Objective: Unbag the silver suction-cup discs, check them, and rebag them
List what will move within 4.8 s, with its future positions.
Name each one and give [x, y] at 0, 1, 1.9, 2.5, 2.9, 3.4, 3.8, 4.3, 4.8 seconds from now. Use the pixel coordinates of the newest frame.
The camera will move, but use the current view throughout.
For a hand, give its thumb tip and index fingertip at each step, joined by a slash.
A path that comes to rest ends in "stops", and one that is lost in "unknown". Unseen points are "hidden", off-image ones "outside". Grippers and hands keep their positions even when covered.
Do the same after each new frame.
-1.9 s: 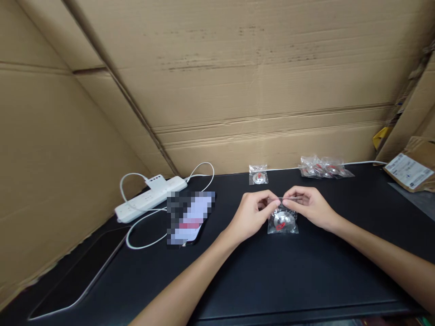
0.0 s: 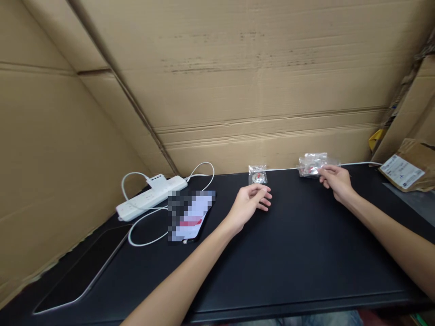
clear bag of silver discs: [312, 167] [320, 165] [321, 163] [321, 163] hidden hidden hidden hidden hidden
small clear plastic bag: [257, 175] [257, 175] [257, 175] [257, 179] [274, 191] [277, 195] [285, 205] [289, 209] [280, 194]
left hand: [270, 187]/[271, 191] [274, 194]/[275, 197] [270, 202]/[261, 181] [273, 205]/[267, 186] [282, 213]/[284, 199] [286, 215]/[286, 216] [289, 219]/[289, 222] [287, 214]/[285, 214] [278, 191]/[279, 194]
right hand: [315, 169]/[321, 169] [317, 172]/[315, 167] [309, 178]/[309, 167] [297, 189]/[293, 181] [291, 197]/[284, 192] [288, 198]/[276, 190] [289, 196]/[286, 195] [291, 199]/[294, 199] [291, 185]/[296, 186]

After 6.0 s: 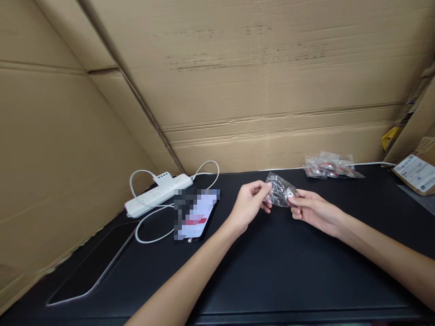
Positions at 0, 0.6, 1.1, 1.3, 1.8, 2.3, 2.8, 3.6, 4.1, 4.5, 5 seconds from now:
small clear plastic bag: [279, 191] [276, 194] [250, 180] [252, 186] stops
silver suction-cup disc with red string: hidden hidden hidden hidden [303, 198] [293, 208] [292, 209] [286, 209] [280, 206] [279, 199] [285, 205]
left hand: [274, 184]/[272, 195] [267, 182]/[268, 188] [250, 182]/[251, 189] [249, 188]/[246, 196] [248, 185]/[240, 194] [298, 218]/[300, 202] [295, 214]/[296, 197] [291, 217]/[295, 199] [287, 207]/[279, 213] [280, 196]/[279, 211] [287, 201]/[282, 218]
right hand: [288, 199]/[289, 198] [289, 193]/[300, 203] [294, 186]/[306, 199] [295, 186]/[307, 199] [297, 184]/[306, 199] [287, 192]/[290, 204] [285, 197]/[291, 203] [288, 195]/[290, 201] [297, 195]/[297, 198] [301, 192]/[299, 189] [290, 207]/[287, 209]

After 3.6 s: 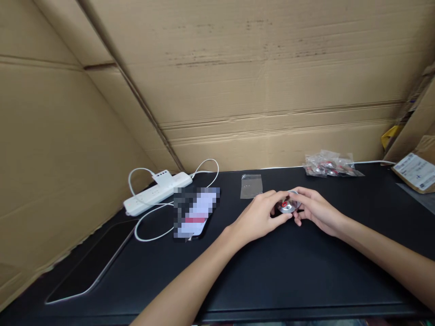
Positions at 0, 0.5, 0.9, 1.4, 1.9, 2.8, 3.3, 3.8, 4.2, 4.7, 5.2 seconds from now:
silver suction-cup disc with red string: [286, 206] [280, 204] [279, 196] [285, 203] [288, 204] [283, 196] stops
left hand: [291, 215]/[295, 197] [287, 205]/[279, 211] [280, 193]/[279, 208] [287, 199]/[282, 216] [297, 206]/[292, 196] [283, 192]/[287, 194] [286, 197]/[286, 192] stops
right hand: [288, 193]/[290, 199] [297, 193]/[297, 196] [301, 190]/[299, 187] [290, 205]/[287, 207] [290, 206]/[293, 205] [290, 198]/[289, 195] [286, 201]/[284, 198] [287, 200]/[284, 200] [289, 198]/[288, 195] [289, 203]/[285, 202] [290, 200]/[284, 201]

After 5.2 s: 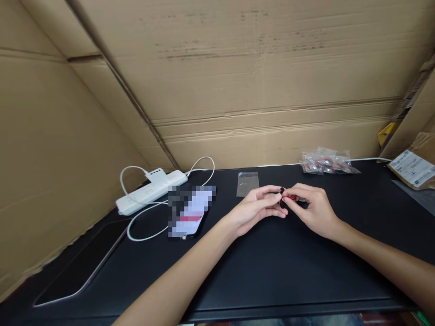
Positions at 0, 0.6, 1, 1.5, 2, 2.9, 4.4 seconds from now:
silver suction-cup disc with red string: [282, 195] [283, 195] [282, 195] [284, 197] [280, 193] [282, 195] [269, 197]
left hand: [285, 196]/[285, 191] [284, 197]/[286, 191] [283, 196]/[285, 194] [285, 198]/[286, 196] [280, 190]/[284, 191] [282, 194]/[284, 192] [272, 194]/[269, 183]
right hand: [287, 198]/[281, 199] [288, 199]/[280, 200] [287, 200]/[280, 197] [288, 199]/[282, 202] [288, 199]/[284, 188] [287, 199]/[282, 197] [303, 198]/[298, 201]

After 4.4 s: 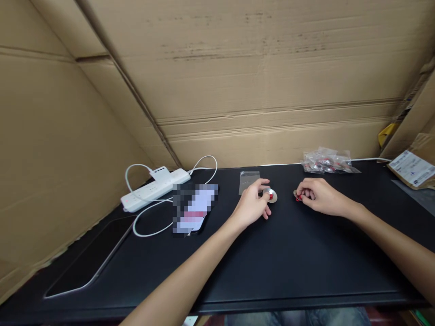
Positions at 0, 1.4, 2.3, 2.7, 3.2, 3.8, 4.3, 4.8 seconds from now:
silver suction-cup disc with red string: [298, 195] [283, 195] [281, 189] [281, 190] [283, 189] stops
left hand: [273, 192]/[271, 182] [290, 207]/[290, 188] [286, 193]/[284, 184] [285, 192]/[287, 184] [288, 198]/[290, 187] [291, 203]/[293, 189] [291, 204]/[292, 187] [290, 205]/[287, 184]
right hand: [304, 197]/[298, 199] [292, 192]/[291, 191] [292, 187]/[293, 187] [290, 191]/[287, 186] [289, 191]/[288, 192] [289, 196]/[286, 196] [287, 194]/[284, 197] [285, 195]/[284, 196]

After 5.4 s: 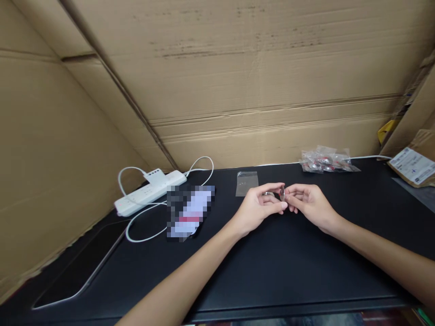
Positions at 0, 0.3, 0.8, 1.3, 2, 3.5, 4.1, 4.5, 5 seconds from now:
silver suction-cup disc with red string: [283, 194] [284, 196] [282, 192] [283, 190] [282, 194] [307, 175] [302, 186] [298, 185] [298, 187]
left hand: [288, 207]/[285, 186] [290, 211]/[287, 188] [288, 204]/[280, 187] [285, 201]/[283, 191] [278, 200]/[280, 204] [264, 191]/[264, 195] [268, 197]/[268, 197] [271, 192]/[266, 190] [271, 186]/[269, 190]
right hand: [280, 199]/[282, 200] [281, 196]/[283, 198] [285, 188]/[281, 190] [285, 191]/[282, 185] [283, 197]/[279, 188] [308, 166]/[308, 169] [297, 177]/[296, 182] [298, 181]/[291, 179] [295, 180]/[290, 179]

